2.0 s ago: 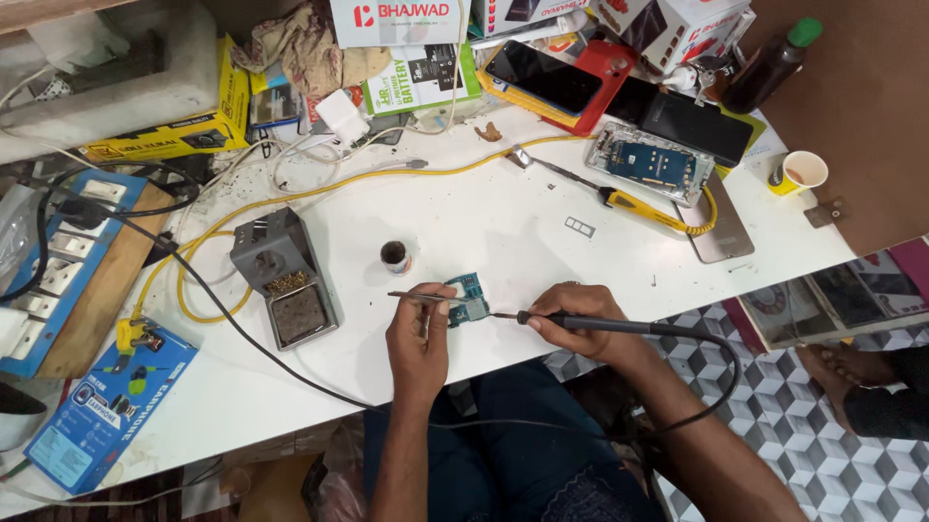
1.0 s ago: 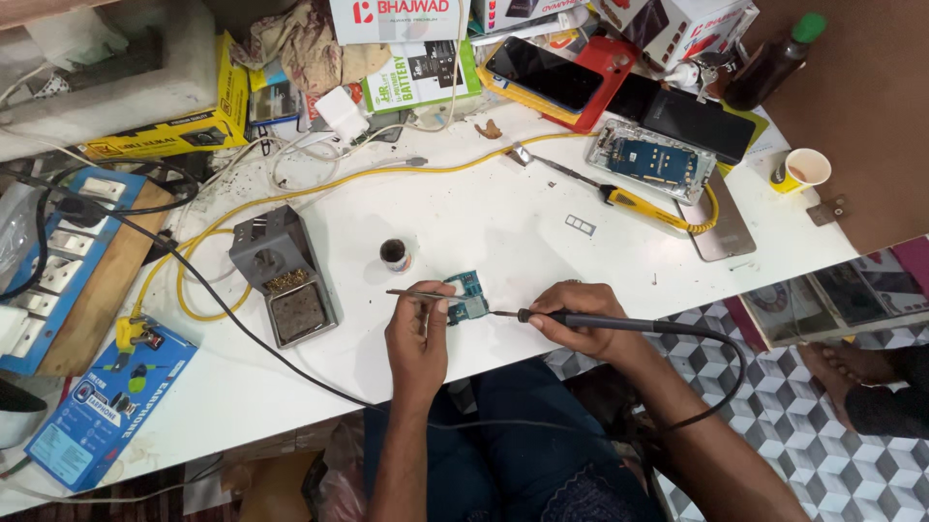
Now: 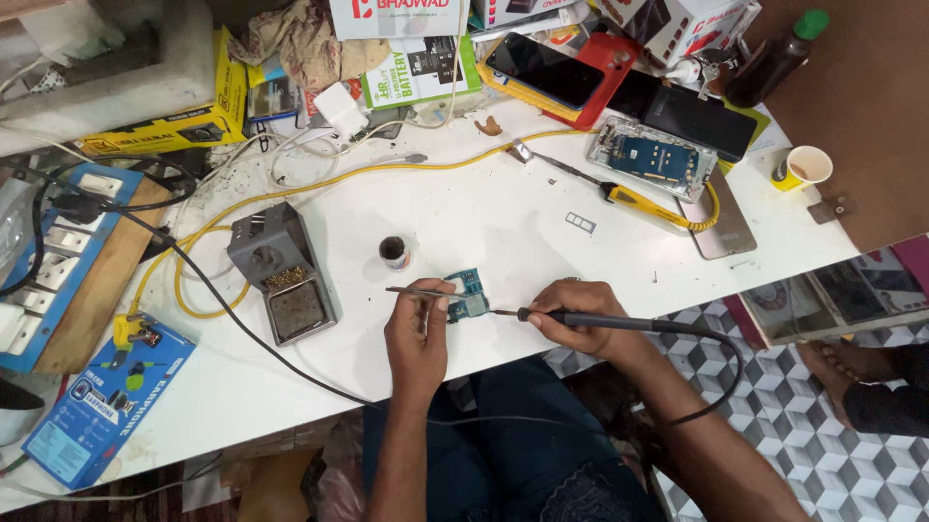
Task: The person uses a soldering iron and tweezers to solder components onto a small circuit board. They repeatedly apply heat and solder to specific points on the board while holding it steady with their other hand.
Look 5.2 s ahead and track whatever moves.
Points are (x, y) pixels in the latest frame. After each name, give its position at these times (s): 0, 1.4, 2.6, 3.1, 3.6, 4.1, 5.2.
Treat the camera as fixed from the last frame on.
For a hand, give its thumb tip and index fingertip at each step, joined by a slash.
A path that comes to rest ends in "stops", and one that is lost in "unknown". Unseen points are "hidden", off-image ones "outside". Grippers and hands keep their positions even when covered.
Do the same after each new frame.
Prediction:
metal tweezers: (422, 291) (421, 291) (423, 294) (406, 292) (394, 295) (391, 292) (370, 308)
left hand: (444, 298)/(443, 283) (444, 297)/(444, 284) (443, 301)/(444, 288) (429, 299)/(417, 278) (413, 300)/(400, 278) (406, 297)/(395, 278) (364, 310)/(357, 302)
right hand: (531, 321)/(538, 315) (531, 322)/(540, 316) (536, 321)/(543, 316) (550, 306)/(549, 292) stops

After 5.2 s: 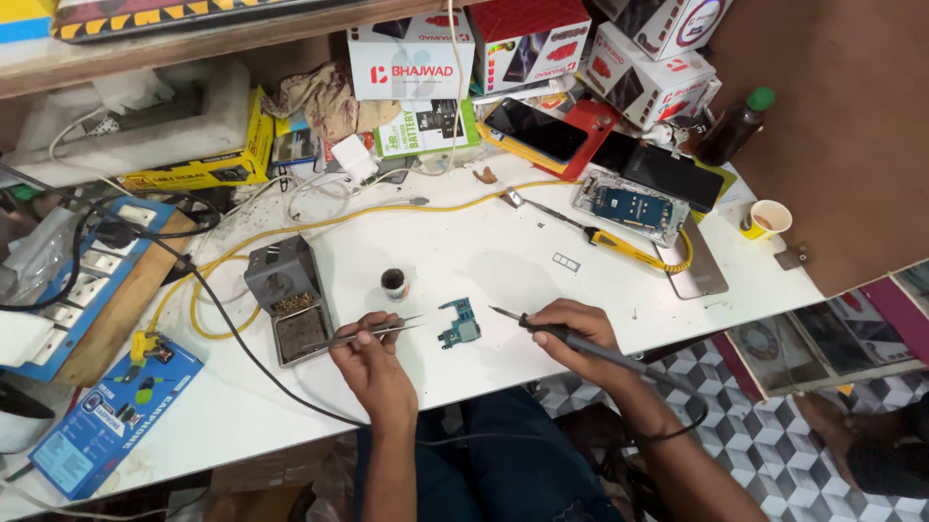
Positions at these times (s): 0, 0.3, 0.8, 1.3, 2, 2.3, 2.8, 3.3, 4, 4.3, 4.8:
dark grey soldering iron: (578, 342) (570, 361) (565, 367) (562, 377) (558, 382) (558, 382) (558, 384) (570, 373) (578, 345) stops
metal tweezers: (372, 332) (366, 333) (395, 330) (409, 331) (406, 329) (406, 330) (404, 328) (403, 330) (389, 326) (395, 321) (390, 329)
left hand: (365, 333)/(360, 326) (397, 325)/(367, 322) (433, 329)/(416, 322) (442, 328)/(428, 324) (442, 324)/(427, 324) (441, 324)/(426, 324) (439, 324)/(425, 324) (439, 326)/(424, 325) (413, 321)/(404, 312) (420, 321)/(410, 308) (414, 318)/(410, 318)
right hand: (536, 338)/(529, 323) (529, 352)/(520, 331) (520, 361)/(521, 343) (519, 371)/(515, 351) (518, 374)/(511, 355) (521, 376)/(509, 356) (524, 378)/(509, 359) (525, 364)/(521, 348) (540, 335)/(542, 322) stops

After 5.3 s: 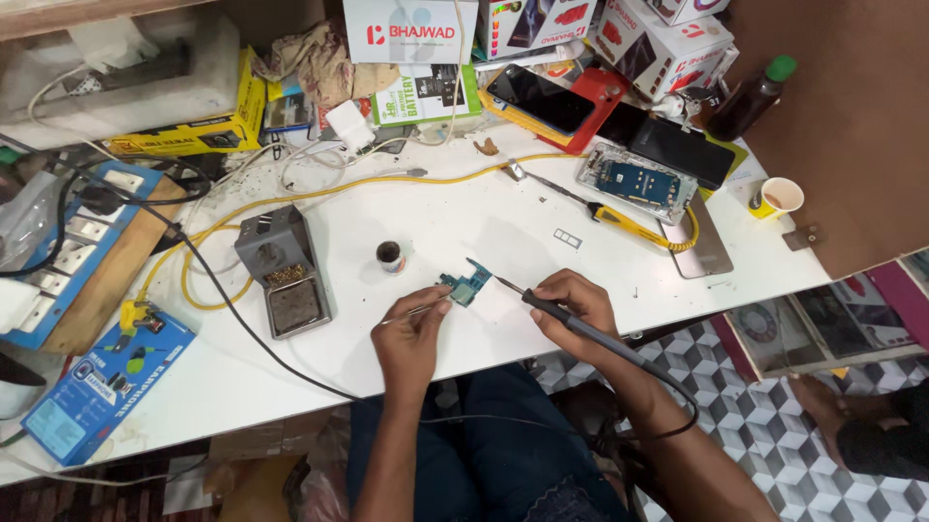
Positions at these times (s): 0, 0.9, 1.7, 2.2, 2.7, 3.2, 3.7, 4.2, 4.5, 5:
dark grey soldering iron: (579, 326) (578, 328) (568, 324) (568, 323) (565, 323) (561, 309) (557, 307) (557, 308) (554, 313) (552, 323)
small teal circuit board: (466, 284) (458, 297) (459, 298) (456, 301) (465, 302) stops
left hand: (445, 304)/(439, 294) (424, 297)/(421, 299) (428, 298)/(421, 292) (424, 298)/(418, 295) (446, 301)/(439, 295) (451, 302)/(446, 299) stops
right hand: (537, 313)/(540, 301) (533, 314)/(536, 300) (528, 307)/(528, 282) (526, 312)/(520, 289) (520, 315)/(519, 301) (519, 307)/(516, 295) (514, 305)/(513, 294) (514, 306)/(515, 293) (516, 310)/(508, 293) (517, 319)/(503, 301)

